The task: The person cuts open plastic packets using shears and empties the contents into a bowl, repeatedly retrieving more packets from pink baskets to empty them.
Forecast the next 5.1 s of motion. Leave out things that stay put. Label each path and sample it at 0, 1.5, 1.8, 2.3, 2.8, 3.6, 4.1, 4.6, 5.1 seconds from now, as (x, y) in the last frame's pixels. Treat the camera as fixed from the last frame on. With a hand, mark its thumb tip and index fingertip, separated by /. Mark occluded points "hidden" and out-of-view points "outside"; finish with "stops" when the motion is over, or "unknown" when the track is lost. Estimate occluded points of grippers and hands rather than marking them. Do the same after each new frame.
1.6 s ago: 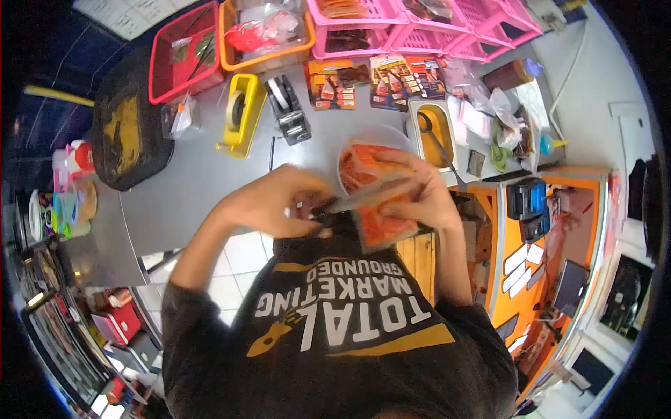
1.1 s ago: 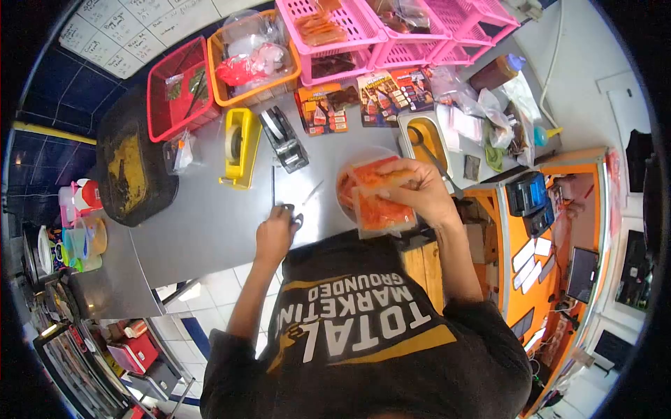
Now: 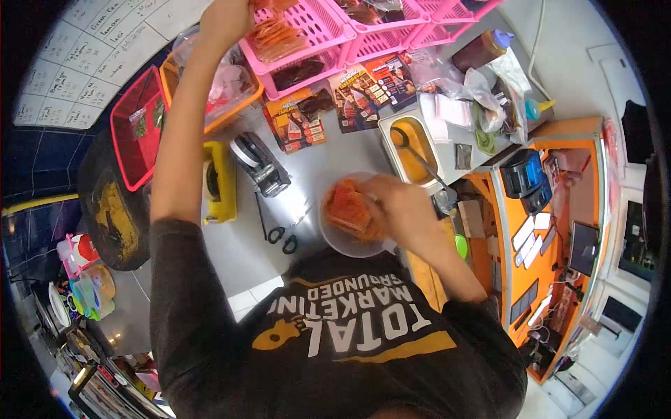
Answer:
black-handled scissors: (292, 228) (292, 235) (289, 236) (293, 234) (287, 209) (305, 223) (296, 222) (330, 226) (328, 236)
clear packet of orange food: hidden (341, 198) (341, 198) (351, 225) (351, 203) (361, 205) (370, 204) (365, 208) (363, 223)
left hand: (254, 6)/outside (289, 250)/(284, 245) (292, 252)/(290, 250) (283, 256)/(274, 241) (270, 227)/(261, 203) (277, 242)/(282, 215) (269, 239)/(274, 211) (302, 252)/(306, 234) (301, 267)/(302, 245)
right hand: (369, 198)/(369, 184) (351, 218)/(358, 212) (353, 217)/(357, 215) (387, 221)/(384, 210) (379, 187)/(376, 180) (369, 169)/(367, 165) (374, 165)/(372, 163) (383, 154)/(370, 145) (380, 236)/(371, 196)

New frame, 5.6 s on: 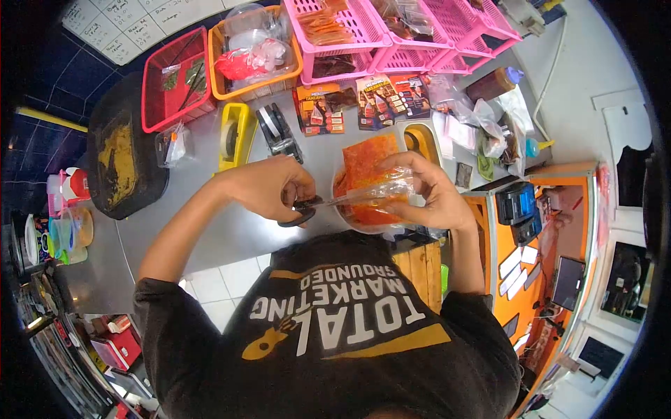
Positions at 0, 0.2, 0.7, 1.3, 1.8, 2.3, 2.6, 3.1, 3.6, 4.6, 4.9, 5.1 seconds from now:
black-handled scissors: (333, 202) (333, 202) (334, 206) (340, 210) (354, 215) (358, 214) (360, 211) (365, 208) (295, 187) (278, 173) (276, 177) (278, 178)
clear packet of orange food: (375, 180) (375, 180) (372, 184) (369, 190) (367, 197) (363, 199) (361, 196) (359, 195) (380, 124) (312, 15) hidden hidden
left hand: (291, 218)/(298, 208) (292, 220)/(297, 211) (297, 222)/(289, 211) (304, 227)/(305, 216) (315, 236)/(312, 223) (326, 239)/(314, 229) (330, 234)/(321, 224) (336, 232)/(322, 219) (295, 225)/(295, 208) (282, 196)/(279, 190) (282, 205)/(279, 193) (288, 211)/(284, 201)
right hand: (391, 211)/(382, 167) (391, 211)/(381, 167) (389, 215)/(377, 172) (384, 225)/(371, 176) (383, 231)/(365, 185) (377, 229)/(358, 188) (373, 225)/(355, 183) (367, 226)/(349, 178) (383, 138)/(383, 121) (300, 7)/(295, 2) (336, 103)/(334, 94) (372, 198)/(371, 195)

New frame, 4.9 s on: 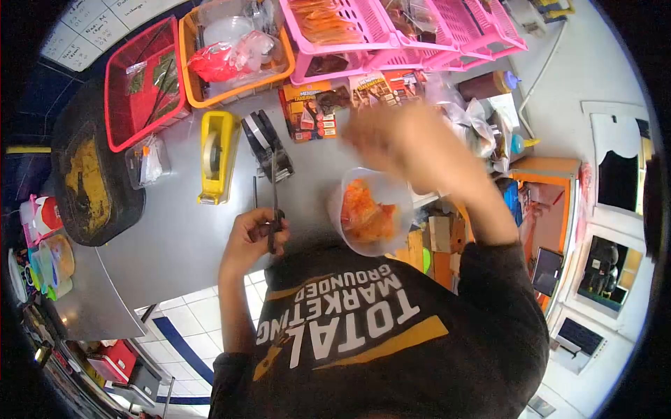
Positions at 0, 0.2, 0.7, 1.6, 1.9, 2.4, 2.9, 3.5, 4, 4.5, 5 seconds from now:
black-handled scissors: (276, 205) (279, 208) (303, 236) (313, 237) (337, 233) (340, 226) (350, 228) (351, 228) (353, 225) (354, 228) (349, 244)
clear packet of orange food: hidden (354, 202) (350, 200) (393, 208) (395, 214) (391, 207) (390, 209) (390, 211) (387, 212) (386, 211) (388, 234)
left hand: (286, 237)/(280, 222) (294, 245)/(287, 231) (314, 266)/(306, 258) (295, 263)/(278, 247) (309, 254)/(296, 235) (312, 244)/(302, 225) (316, 241)/(306, 226) (320, 243)/(306, 226) (318, 239)/(309, 223) (321, 240)/(312, 225) (318, 263)/(309, 255)
right hand: (358, 138)/(354, 125) (375, 217)/(373, 213) (362, 196)/(357, 190) (415, 189)/(417, 184) (418, 192)/(417, 186) (415, 183)/(414, 178) (412, 184)/(412, 180) (414, 184)/(413, 181) (411, 187)/(412, 184) (411, 185)/(409, 179) (409, 245)/(405, 210)

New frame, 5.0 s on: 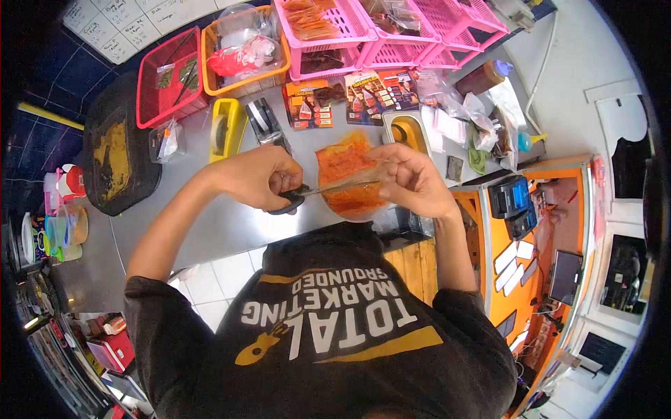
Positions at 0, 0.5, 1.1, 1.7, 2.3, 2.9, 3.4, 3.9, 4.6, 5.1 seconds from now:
black-handled scissors: (318, 191) (326, 195) (333, 200) (349, 205) (352, 197) (349, 185) (352, 178) (251, 144) (265, 140) (270, 144)
clear packet of orange food: (351, 176) (350, 180) (350, 185) (346, 190) (345, 182) (343, 170) (345, 159) outside (295, 5) (294, 3)
left hand: (286, 206)/(278, 198) (291, 217)/(286, 206) (299, 220)/(293, 211) (315, 227)/(307, 215) (321, 221)/(310, 207) (312, 205)/(309, 198) (312, 206)/(310, 191) (248, 180)/(258, 168) (261, 167)/(268, 158) (264, 171)/(273, 163)
right hand: (378, 193)/(368, 154) (371, 199)/(362, 157) (370, 211)/(358, 170) (365, 217)/(349, 179) (364, 210)/(346, 171) (359, 197)/(340, 159) (354, 174)/(341, 141) outside (292, 8)/outside outside

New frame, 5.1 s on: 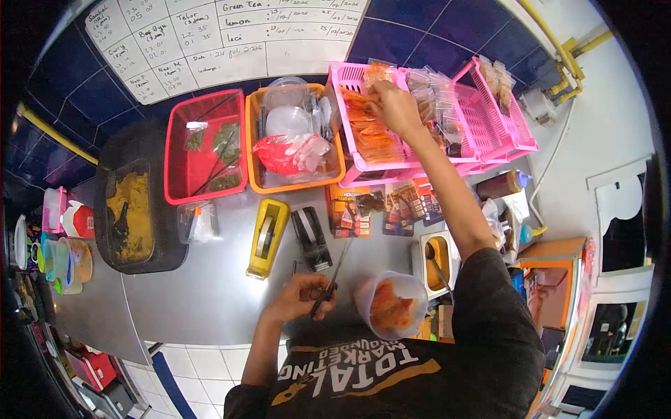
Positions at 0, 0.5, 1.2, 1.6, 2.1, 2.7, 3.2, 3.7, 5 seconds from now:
black-handled scissors: (333, 279) (336, 281) (324, 286) (332, 304) (336, 320) (352, 329) (372, 328) (375, 332) (381, 339)
clear packet of orange food: hidden hidden hidden (378, 290) (384, 296) (412, 306) (410, 311) (405, 314) (412, 329)
left hand: (331, 309)/(332, 294) (335, 308)/(335, 296) (323, 319)/(327, 302) (336, 341)/(337, 317) (345, 350)/(339, 335) (335, 348)/(323, 337) (354, 348)/(345, 336) (356, 349)/(349, 340) (362, 359)/(354, 348)
right hand: (372, 102)/(372, 95) (349, 106)/(346, 103) (399, 213)/(399, 206) (393, 299)/(393, 298) (394, 293)/(396, 293) (435, 287)/(433, 283) (431, 286)/(428, 282) (424, 290)/(425, 285) (417, 338)/(419, 310)

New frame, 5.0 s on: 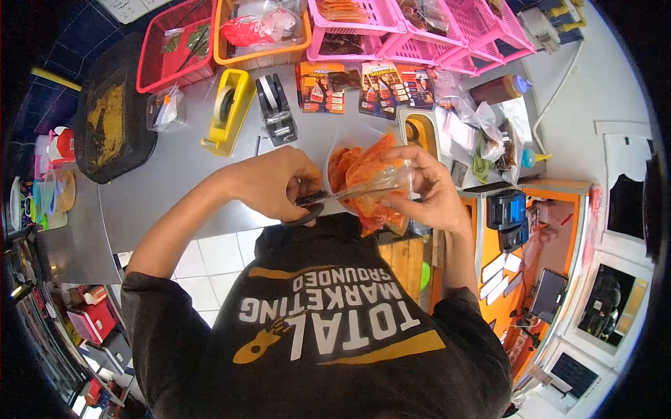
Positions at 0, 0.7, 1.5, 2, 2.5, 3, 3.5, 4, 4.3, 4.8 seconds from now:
black-handled scissors: (335, 196) (346, 196) (365, 203) (370, 197) (373, 193) (303, 186) (286, 192) (288, 184) stops
clear packet of orange food: (377, 184) (378, 185) (368, 195) (362, 198) (363, 194) (390, 150) outside outside outside outside
left hand: (308, 222)/(299, 206) (318, 217)/(304, 204) (329, 227)/(321, 212) (333, 222)/(313, 205) (335, 220)/(314, 200) (297, 213)/(296, 200) (280, 205)/(274, 189) (286, 200)/(278, 186) stops
right hand: (387, 203)/(385, 157) (386, 206)/(384, 158) (379, 217)/(376, 173) (369, 222)/(360, 170) (367, 219)/(359, 164) (392, 156)/(393, 122) outside outside outside outside

